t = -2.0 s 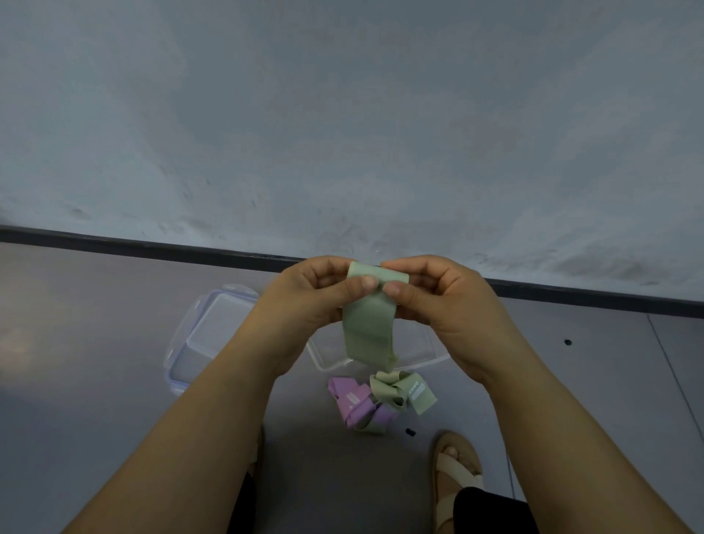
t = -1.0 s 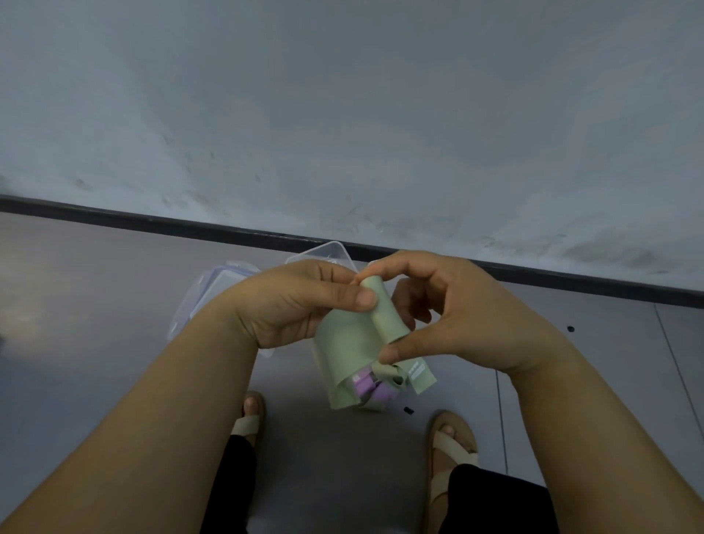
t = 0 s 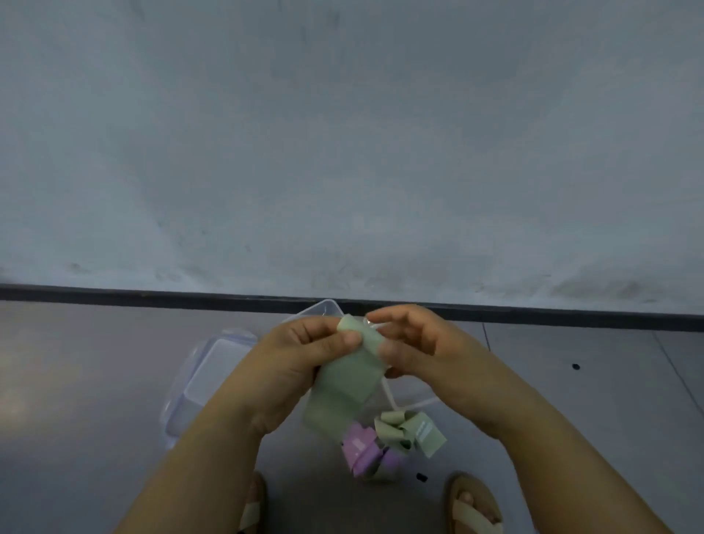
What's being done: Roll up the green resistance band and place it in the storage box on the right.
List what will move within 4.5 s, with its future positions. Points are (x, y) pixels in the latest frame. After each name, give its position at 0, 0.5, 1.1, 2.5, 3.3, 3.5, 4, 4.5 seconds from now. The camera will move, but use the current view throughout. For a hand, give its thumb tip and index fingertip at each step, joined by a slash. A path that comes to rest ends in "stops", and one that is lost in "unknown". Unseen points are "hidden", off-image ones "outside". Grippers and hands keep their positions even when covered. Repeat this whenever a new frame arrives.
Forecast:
green resistance band: (348, 369) (363, 351) (362, 353) (371, 354) (366, 354) (365, 350) (368, 347) (349, 401)
left hand: (365, 341)/(372, 340) (356, 326)/(364, 306) (358, 331)/(360, 308) (362, 340)/(365, 311) (361, 334)/(364, 311) (364, 342)/(364, 312) (361, 330)/(367, 318) (362, 382)/(373, 380)
right hand: (376, 350)/(361, 320) (377, 310)/(373, 312) (370, 320)/(373, 303) (388, 314)/(364, 321) (367, 328)/(366, 303) (378, 314)/(367, 319) (372, 328)/(373, 309) (365, 440)/(327, 342)

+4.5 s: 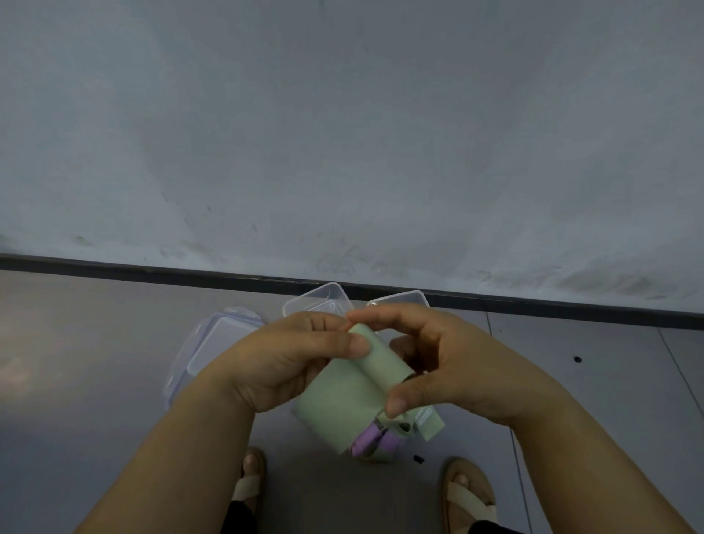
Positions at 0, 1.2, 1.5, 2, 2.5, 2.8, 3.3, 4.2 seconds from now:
green resistance band: (360, 380) (378, 377) (370, 376) (374, 372) (372, 328) (379, 331) (384, 326) (375, 315)
left hand: (376, 361)/(383, 360) (386, 357)/(401, 360) (383, 354)/(395, 349) (391, 350)/(398, 348) (368, 313)/(372, 298) (366, 298)/(381, 291) (370, 322)/(379, 287) (368, 309)/(366, 289)
right hand: (375, 419)/(339, 320) (385, 440)/(357, 334) (392, 417)/(352, 323) (387, 408)/(356, 313) (400, 299)/(377, 295) (389, 302)/(380, 284) (407, 290)/(381, 289) (381, 311)/(384, 282)

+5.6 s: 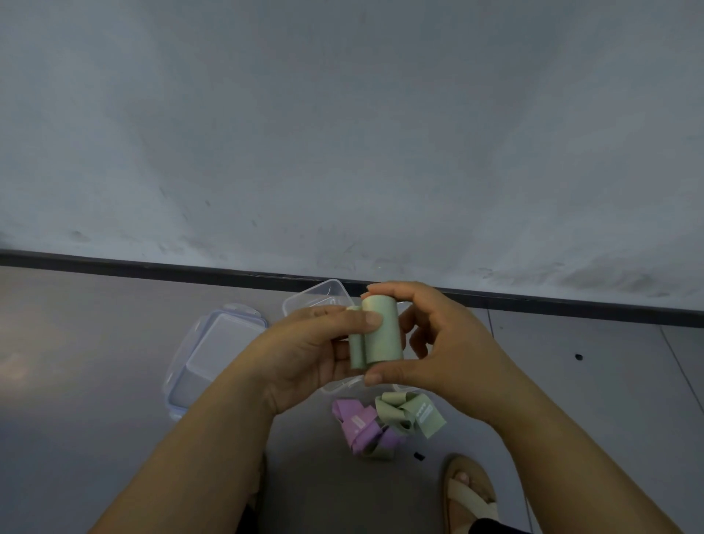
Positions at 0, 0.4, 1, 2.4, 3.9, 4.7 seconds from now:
green resistance band: (378, 330) (388, 323) (384, 336) (386, 332) (411, 330) (385, 323)
larger clear plastic box: (324, 302) (324, 302) (324, 302) (324, 302) (336, 332) (333, 339)
left hand: (379, 319)/(390, 319) (366, 320)/(384, 321) (368, 325)/(376, 328) (389, 327)/(394, 322) (341, 396)/(339, 388) (322, 331)/(335, 336)
right hand: (356, 380)/(361, 290) (374, 364)/(375, 292) (365, 376)/(372, 308) (364, 357)/(369, 303) (414, 307)/(417, 313) (389, 300)/(390, 312)

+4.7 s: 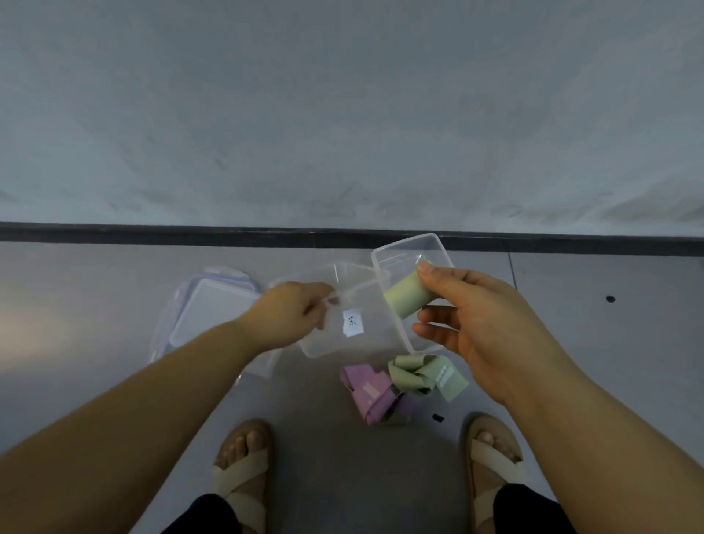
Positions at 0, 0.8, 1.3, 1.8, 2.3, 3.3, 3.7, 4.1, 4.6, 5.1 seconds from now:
green resistance band: (409, 293) (485, 283) (519, 309) (557, 317) (560, 305) (550, 312) (518, 327) (483, 360) (462, 358) (449, 346)
green resistance band: (427, 375) (427, 375) (427, 375) (427, 375) (427, 375) (427, 375) (425, 355) (414, 356) (414, 409) (396, 409)
bunch of purple and green bands: (374, 395) (374, 395) (374, 395) (374, 395) (374, 395) (374, 395) (407, 392) (390, 385) (400, 446) (364, 441)
larger clear plastic box: (336, 308) (334, 289) (326, 296) stops
smaller clear plastic box: (418, 288) (418, 288) (418, 288) (432, 289) (475, 313) (431, 280) (420, 287) (420, 287) (420, 287) (413, 288)
left hand: (322, 300)/(338, 304) (312, 329)/(315, 333) (383, 332)/(385, 320) (445, 343)/(435, 337) (458, 288)/(453, 297) (420, 325)/(417, 325) (410, 357)/(396, 342) (414, 384)/(394, 342) (396, 428)/(403, 392) (380, 338)/(389, 329)
right hand: (414, 262)/(415, 277) (493, 251)/(485, 263) (531, 286)/(512, 293) (585, 300)/(550, 301) (567, 274)/(560, 284) (560, 288)/(552, 293) (524, 303)/(521, 306) (483, 333)/(486, 339) (463, 332)/(465, 336) (450, 329)/(455, 330)

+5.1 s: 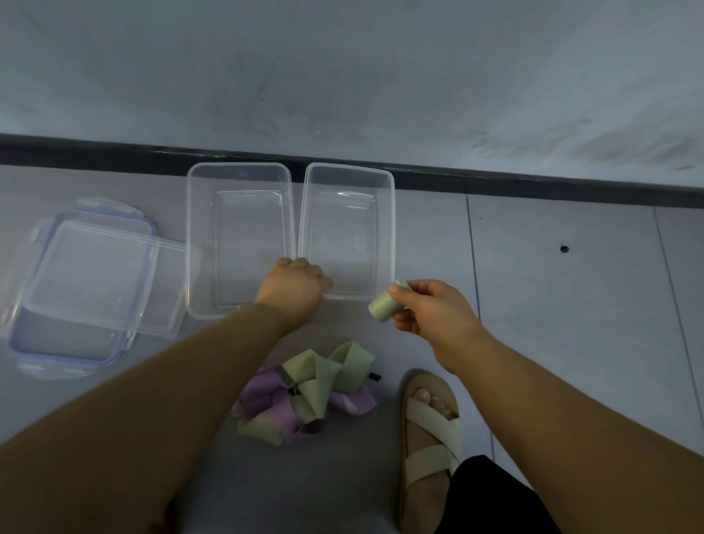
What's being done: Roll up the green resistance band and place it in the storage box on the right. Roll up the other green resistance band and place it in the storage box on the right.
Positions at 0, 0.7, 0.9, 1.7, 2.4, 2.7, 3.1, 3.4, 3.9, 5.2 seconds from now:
green resistance band: (386, 304) (338, 287) (331, 288) (326, 293) (322, 298) (327, 298) (327, 298) (327, 298) (327, 298) hidden
green resistance band: (327, 372) (327, 372) (327, 372) (327, 372) (327, 372) (327, 372) (313, 384) (305, 405) outside outside
bunch of purple and green bands: (283, 410) (283, 410) (283, 410) (283, 410) (283, 410) (283, 410) (287, 423) (286, 445) outside hidden
smaller clear plastic box: (348, 231) (342, 242) (340, 240) (335, 242) (334, 245) (344, 255) stops
left hand: (309, 293)/(322, 282) (306, 328)/(310, 319) (308, 319)/(308, 320) (310, 310)/(308, 318) (289, 314)/(299, 314) (291, 340)/(298, 343) (299, 374)/(299, 344) (291, 390)/(281, 402) outside unknown
right hand: (389, 284)/(396, 284) (329, 293)/(335, 278) (326, 296)/(326, 278) (322, 294)/(320, 275) (323, 291)/(320, 282) (320, 288)/(327, 291) (317, 375)/(326, 369) (313, 376)/(310, 384) outside/(253, 489) outside

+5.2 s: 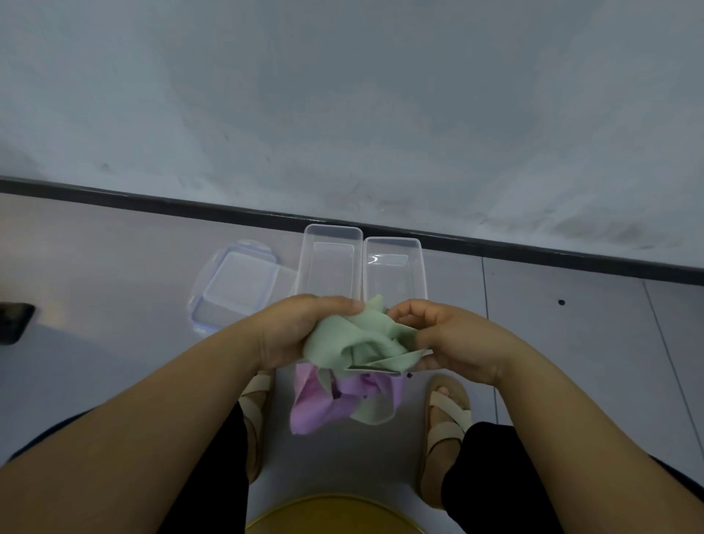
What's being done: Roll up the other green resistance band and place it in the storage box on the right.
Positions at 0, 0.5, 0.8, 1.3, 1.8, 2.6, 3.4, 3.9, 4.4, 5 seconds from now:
green resistance band: (364, 339) (361, 332) (358, 326) (375, 316) (391, 321) (356, 332) (372, 328) (370, 328) (358, 327) (399, 326)
bunch of purple and green bands: (343, 396) (347, 391) (334, 380) (365, 382) (385, 378) (347, 401) (336, 365) (327, 359) (298, 368) (344, 399)
left hand: (365, 315)/(369, 326) (364, 277)/(369, 308) (356, 262)/(351, 298) (347, 267)/(328, 300) (396, 337)/(388, 305) (339, 303)/(346, 285) (359, 293)/(366, 299) (335, 282)/(337, 281) (339, 283)/(354, 293) (344, 311)/(358, 315)
right hand: (403, 350)/(378, 329) (390, 327)/(360, 317) (371, 311)/(372, 320) (392, 278)/(368, 300) (394, 277)/(371, 306) (375, 311)/(366, 316) (395, 305)/(376, 300) (382, 323)/(371, 326) (384, 297)/(357, 320) (398, 298)/(382, 311)

